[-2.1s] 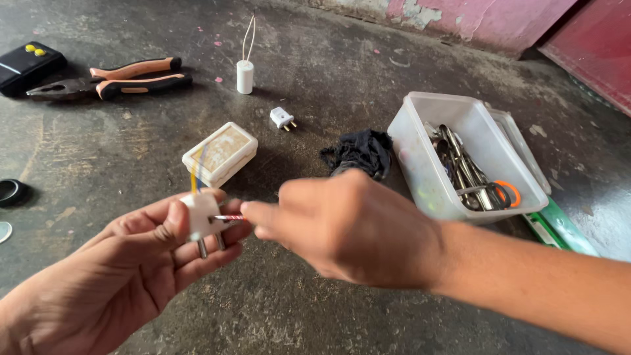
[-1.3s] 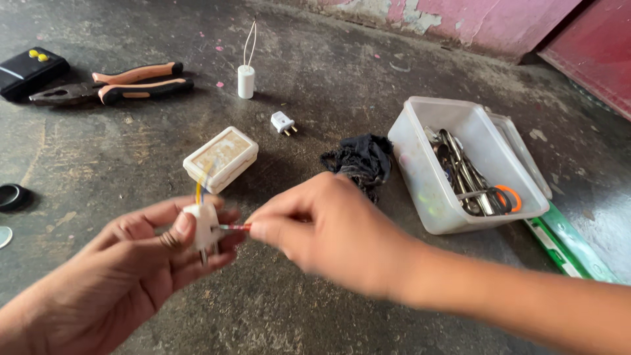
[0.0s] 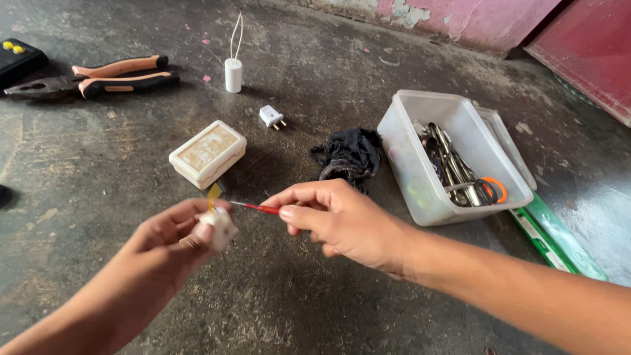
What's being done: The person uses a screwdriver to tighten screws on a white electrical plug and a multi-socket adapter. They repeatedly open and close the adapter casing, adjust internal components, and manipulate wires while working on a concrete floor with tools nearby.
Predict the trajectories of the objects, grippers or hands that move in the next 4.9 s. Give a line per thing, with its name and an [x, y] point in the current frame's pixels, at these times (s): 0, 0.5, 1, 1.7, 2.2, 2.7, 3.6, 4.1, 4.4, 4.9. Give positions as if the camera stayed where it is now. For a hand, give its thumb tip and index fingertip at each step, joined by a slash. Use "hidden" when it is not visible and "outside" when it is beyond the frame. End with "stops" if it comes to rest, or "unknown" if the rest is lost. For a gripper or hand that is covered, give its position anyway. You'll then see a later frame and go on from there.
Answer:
white plug with yellow and blue wires: [219, 229] [234, 257] [240, 256] [243, 256] [235, 248] [272, 197] [282, 211] stops
red and amber screwdriver: [270, 210] [278, 243] [255, 248] [254, 252] [268, 232] [330, 155] [305, 189] [286, 230] [274, 241] [293, 234]
cream hinged socket box: [208, 154] [208, 154] [208, 154] [208, 154] [208, 154] [208, 154] [234, 240] [232, 273] [226, 275] [241, 284]
left hand: [209, 228]/[230, 218] [215, 272]/[226, 243] [240, 272]/[238, 246] [244, 274]/[247, 246] [239, 264]/[237, 236] [272, 214]/[271, 188] [238, 266]/[208, 235] [224, 336]/[207, 256] [191, 306]/[208, 223] [176, 314]/[181, 280]
right hand: [285, 215]/[268, 214] [288, 250]/[277, 242] [268, 260]/[268, 249] [288, 256]/[288, 247] [272, 221]/[269, 239] [339, 150]/[327, 159] [271, 219]/[300, 212] [278, 298]/[253, 240] [273, 313]/[254, 251] [279, 264]/[273, 255]

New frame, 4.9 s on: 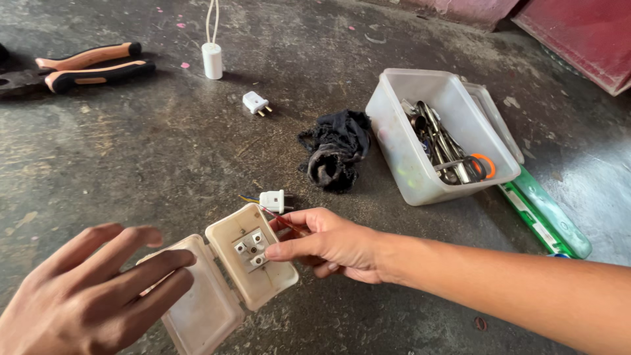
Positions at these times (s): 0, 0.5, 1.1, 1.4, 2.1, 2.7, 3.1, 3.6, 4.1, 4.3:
red and amber screwdriver: [285, 221] [286, 228] [293, 228] [296, 254] [272, 264] [276, 265] [273, 265] hidden hidden hidden
cream hinged socket box: [235, 273] [242, 279] [250, 281] stops
left hand: [172, 307]/[175, 273] [150, 274]/[193, 273] [250, 328]/[258, 219] [244, 326]/[257, 219] [242, 323]/[256, 220] [241, 322]/[260, 219] [241, 321]/[260, 220] [241, 325]/[261, 222] [246, 324]/[257, 216] [245, 325]/[255, 219]
right hand: [272, 251]/[266, 244] [272, 258]/[281, 234] [281, 242]/[285, 225] [312, 263]/[300, 252] [291, 275]/[277, 263] [301, 274]/[291, 264] [294, 274]/[282, 264] [285, 270]/[288, 262] [283, 264]/[288, 253] [297, 259]/[308, 244]

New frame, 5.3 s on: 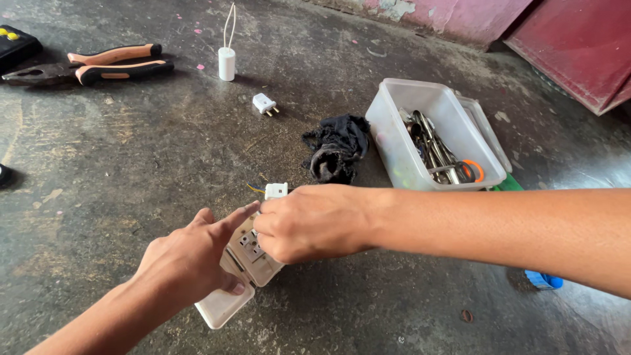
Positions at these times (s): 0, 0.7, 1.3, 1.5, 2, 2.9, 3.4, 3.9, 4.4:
red and amber screwdriver: hidden hidden [276, 249] [292, 214] [292, 217] [245, 185] [253, 189] [262, 194] [265, 248]
cream hinged socket box: [245, 267] [242, 265] [229, 259] [235, 253] [240, 246] [232, 237] [247, 242] [233, 258] [224, 264]
left hand: [238, 298]/[253, 202] [238, 297]/[248, 202] [227, 289]/[227, 198] [229, 245]/[234, 195] [234, 240]/[230, 241] [208, 244]/[217, 228] [196, 220]/[238, 236] [215, 240]/[233, 245] [206, 234]/[230, 247]
right hand: [288, 239]/[291, 230] [293, 233]/[293, 226] [278, 235]/[282, 271] [304, 208]/[299, 242] [297, 210]/[290, 235] [258, 195]/[255, 218] [276, 200]/[281, 234] [268, 197]/[259, 198] [290, 256]/[270, 242]

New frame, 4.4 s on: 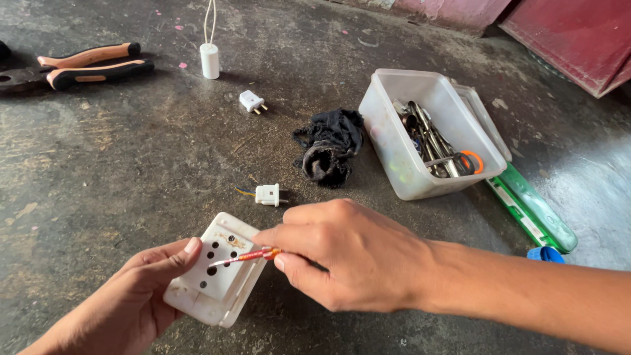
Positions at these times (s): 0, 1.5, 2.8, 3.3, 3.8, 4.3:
red and amber screwdriver: [256, 254] [255, 275] [316, 191] [328, 215] [353, 249] [354, 260]
cream hinged socket box: [218, 269] [209, 277] [278, 257] [323, 244] [318, 252] [321, 252]
left hand: [197, 239]/[223, 250] [175, 281]/[212, 244] [270, 300]/[297, 261] [297, 225]/[316, 219] [306, 235]/[314, 232] [313, 236]/[318, 237]
right hand: [284, 262]/[262, 247] [284, 286]/[263, 257] [333, 196]/[322, 198] [357, 217]/[341, 213] [360, 257]/[354, 249] [364, 272]/[367, 262]

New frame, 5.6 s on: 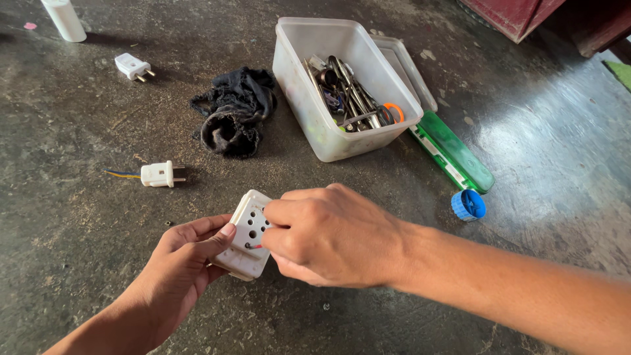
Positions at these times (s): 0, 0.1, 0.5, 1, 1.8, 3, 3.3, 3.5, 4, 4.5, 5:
red and amber screwdriver: [258, 247] [257, 245] [255, 245] [253, 247] [186, 264] outside [26, 273] [18, 270] [107, 250] [52, 287] [30, 282]
cream hinged socket box: [246, 237] [245, 237] [244, 237] [243, 237] [173, 251] outside outside outside outside [37, 268] [38, 267]
left hand: [230, 224]/[245, 223] [231, 224]/[245, 223] [229, 224]/[244, 222] [229, 223]/[244, 222] [121, 258]/[152, 238] outside outside outside [21, 310]/[26, 264] outside/[50, 245] outside/[25, 244]
right hand: [278, 262]/[294, 247] [278, 260]/[294, 245] [279, 264]/[293, 246] [276, 258]/[293, 248] [242, 262]/[240, 248] [12, 279]/[22, 266] outside [48, 266]/[73, 270] [118, 260]/[120, 250] [45, 323]/[66, 290] [82, 300]/[35, 277]

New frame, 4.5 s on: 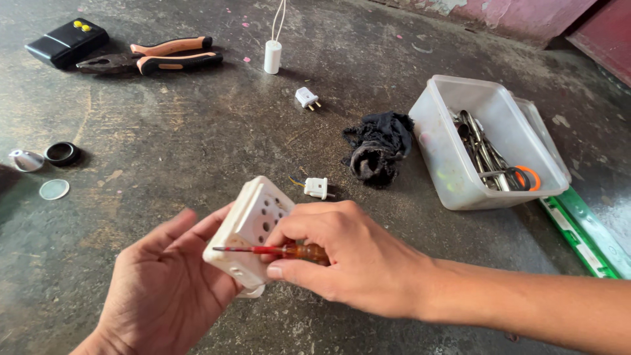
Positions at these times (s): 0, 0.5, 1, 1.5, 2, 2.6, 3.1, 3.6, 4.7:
red and amber screwdriver: [273, 250] [289, 244] [273, 248] [298, 247] [294, 245] [265, 231] [267, 252] [290, 227] [344, 294]
cream hinged socket box: [249, 233] [238, 232] [248, 227] [250, 229] [249, 229] [247, 210] [242, 233] [234, 194] [281, 271]
left hand: [188, 225]/[240, 217] [196, 219]/[229, 212] [210, 213]/[246, 202] [216, 215]/[248, 204] [217, 212]/[252, 202] [224, 197]/[242, 186] [224, 215]/[242, 204] [220, 189]/[230, 166] [277, 332]/[286, 244]
right hand: [273, 274]/[275, 255] [316, 266]/[291, 242] [316, 267]/[278, 243] [315, 271]/[282, 245] [311, 264]/[284, 241] [299, 254]/[280, 227] [296, 273]/[282, 253] [298, 214]/[297, 232] [307, 248]/[287, 243]

